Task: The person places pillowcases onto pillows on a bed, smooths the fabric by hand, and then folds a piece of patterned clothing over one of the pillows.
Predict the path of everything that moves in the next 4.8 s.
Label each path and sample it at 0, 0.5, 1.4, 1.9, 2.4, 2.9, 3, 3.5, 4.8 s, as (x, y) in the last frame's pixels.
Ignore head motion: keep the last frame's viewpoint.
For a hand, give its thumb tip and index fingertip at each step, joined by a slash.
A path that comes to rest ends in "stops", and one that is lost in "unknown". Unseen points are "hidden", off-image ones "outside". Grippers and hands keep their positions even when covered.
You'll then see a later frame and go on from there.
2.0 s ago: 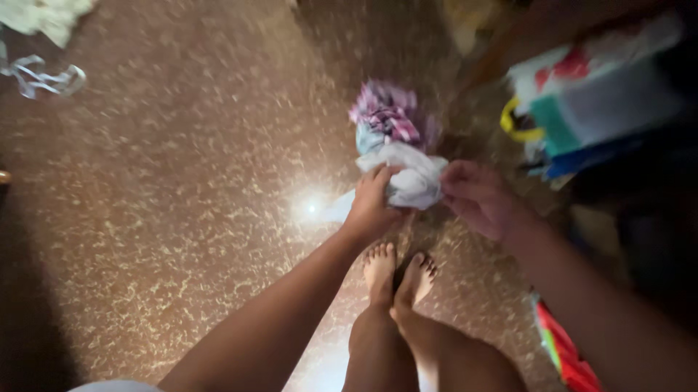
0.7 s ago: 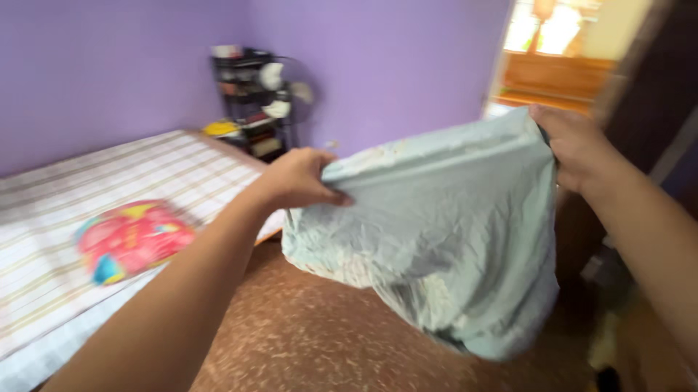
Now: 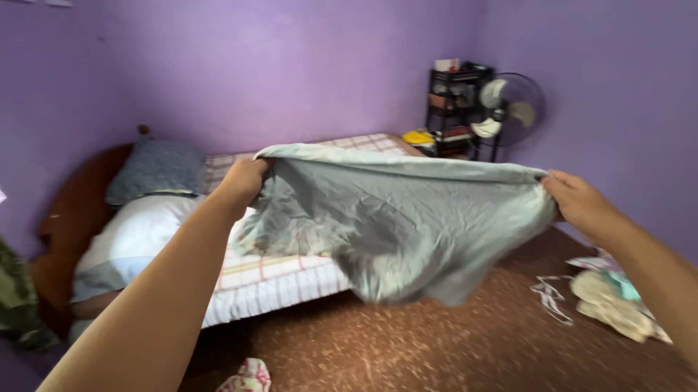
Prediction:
grey-green and pale blue pillowcase: (398, 218) (381, 228) (366, 163) (263, 155) (255, 176) (258, 215) (260, 220) (270, 230) (273, 208)
left hand: (267, 160)/(273, 170) (230, 174)/(238, 174) (350, 143)/(345, 143) (222, 117)/(226, 111) (223, 188)/(225, 177) (274, 252)/(272, 248) (275, 252)/(271, 250) (272, 246)/(267, 255) (246, 217)/(260, 215)
right hand: (542, 182)/(530, 192) (454, 207)/(458, 204) (358, 121)/(344, 137) (310, 121)/(314, 119) (286, 174)/(289, 176) (298, 242)/(294, 240) (301, 235)/(299, 231) (296, 227)/(295, 229) (313, 211)/(314, 215)

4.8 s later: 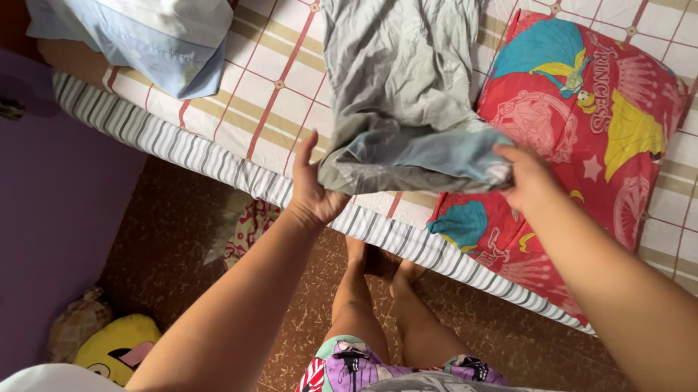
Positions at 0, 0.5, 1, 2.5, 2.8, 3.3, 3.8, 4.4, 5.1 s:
grey-green and pale blue pillowcase: (406, 98) (399, 84) (392, 99) (384, 146) (407, 167) (401, 188) (458, 157) (450, 153) (430, 155)
left hand: (317, 139)/(356, 136) (362, 136)/(391, 137) (332, 120)/(380, 122) (344, 117)/(351, 106) (356, 162)/(359, 122) (350, 140)/(382, 145) (358, 173)/(352, 175) (350, 155)/(371, 142) (379, 131)/(417, 103)
right hand: (496, 141)/(493, 137) (418, 148)/(412, 136) (427, 129)/(411, 120) (440, 152)/(451, 123) (485, 103)/(449, 109) (448, 159)/(441, 137) (556, 67)/(474, 100) (515, 113)/(476, 111) (469, 228)/(479, 205)

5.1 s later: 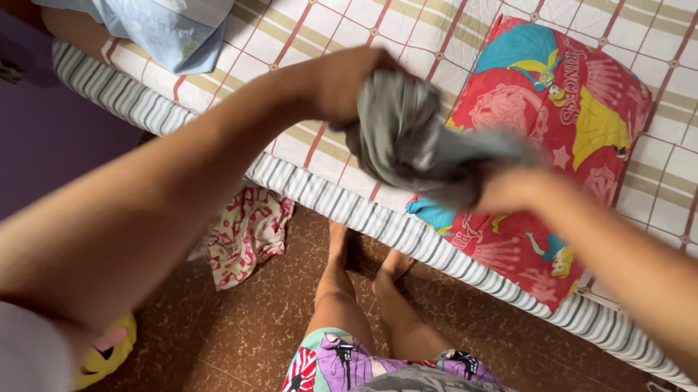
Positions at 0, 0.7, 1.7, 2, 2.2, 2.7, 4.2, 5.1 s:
grey-green and pale blue pillowcase: (420, 142) (411, 96) (350, 86) (398, 92) (431, 96) (445, 173) outside (368, 92)
left hand: (375, 110)/(411, 88) (324, 157)/(308, 139) outside unknown
right hand: (453, 215)/(463, 197) (473, 162)/(495, 129) (446, 208)/(433, 209) (539, 67)/(495, 70) (518, 101)/(507, 95) (532, 157)/(485, 142) unknown

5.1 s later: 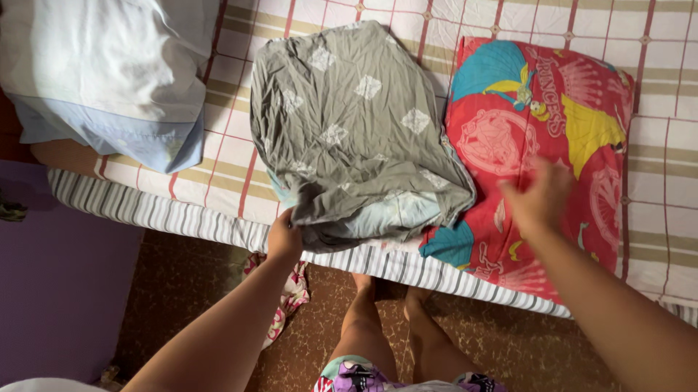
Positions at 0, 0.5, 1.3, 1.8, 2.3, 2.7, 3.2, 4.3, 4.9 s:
grey-green and pale blue pillowcase: (354, 136) (339, 136) (327, 80) (349, 92) (362, 103) (348, 133) (356, 129) (347, 121) (343, 120)
red princess-print pillow: (534, 163) (514, 163) (492, 255) (413, 203) (426, 229) (426, 272) (416, 250) (407, 247) (400, 248)
left hand: (297, 223)/(298, 210) (303, 193)/(311, 205) (319, 186)/(334, 188) (317, 201)/(334, 203) (309, 208)/(328, 216) (288, 174)/(308, 182) (319, 209)/(321, 190) (293, 212)/(322, 211) (291, 256)/(283, 230)
right hand: (501, 186)/(534, 164) (557, 192)/(570, 178) (609, 236)/(584, 214) (487, 200)/(488, 174) (427, 132)/(427, 118) (451, 175)/(423, 168) (436, 138)/(417, 139) (442, 126)/(410, 147) (411, 158)/(417, 147)

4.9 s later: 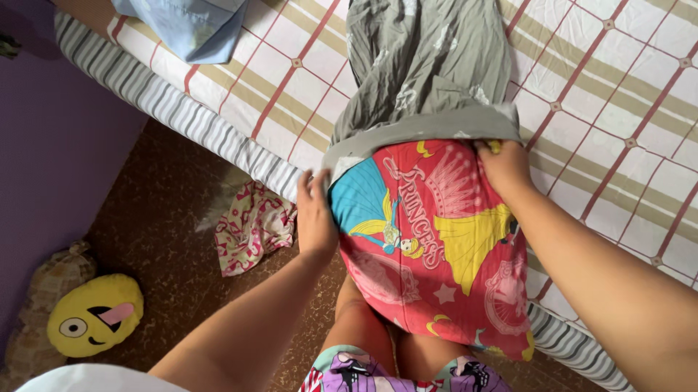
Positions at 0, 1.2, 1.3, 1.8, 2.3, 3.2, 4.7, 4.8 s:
grey-green and pale blue pillowcase: (425, 76) (433, 68) (435, 37) (417, 53) (431, 50) (429, 73) (395, 122) (433, 90)
red princess-print pillow: (436, 234) (438, 214) (442, 183) (439, 198) (459, 207) (453, 198) outside outside
left hand: (322, 204)/(324, 174) (338, 138)/(357, 139) (336, 114)/(357, 117) (337, 178)/(335, 164) (411, 137)/(419, 94) (340, 143)/(321, 128) (232, 16)/(287, 3) outside
right hand: (478, 144)/(488, 134) (510, 161)/(515, 139) (522, 134)/(524, 117) (517, 131)/(507, 127) (511, 123)/(495, 124) (539, 135)/(532, 136) outside outside

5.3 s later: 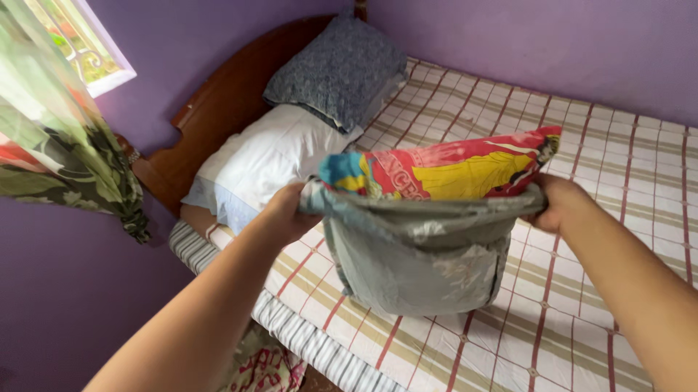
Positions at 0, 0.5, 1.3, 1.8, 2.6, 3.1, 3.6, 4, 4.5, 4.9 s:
grey-green and pale blue pillowcase: (420, 250) (434, 166) (402, 254) (405, 266) (408, 271) (408, 271) (408, 271) (408, 271) hidden hidden
red princess-print pillow: (442, 172) (464, 102) (413, 318) (415, 323) (415, 323) (415, 323) (415, 323) (415, 323) hidden hidden
left hand: (310, 183)/(322, 181) (326, 101)/(340, 105) (303, 323)/(302, 315) (311, 337)/(305, 324) (292, 346)/(294, 355) (373, 339)/(376, 331) (334, 302)/(342, 285) outside unknown
right hand: (528, 172)/(515, 175) (586, 80)/(577, 81) (466, 354)/(471, 351) (470, 359)/(471, 357) (470, 361)/(474, 348) (419, 358)/(416, 346) (372, 301)/(360, 288) (183, 365)/(178, 347) unknown

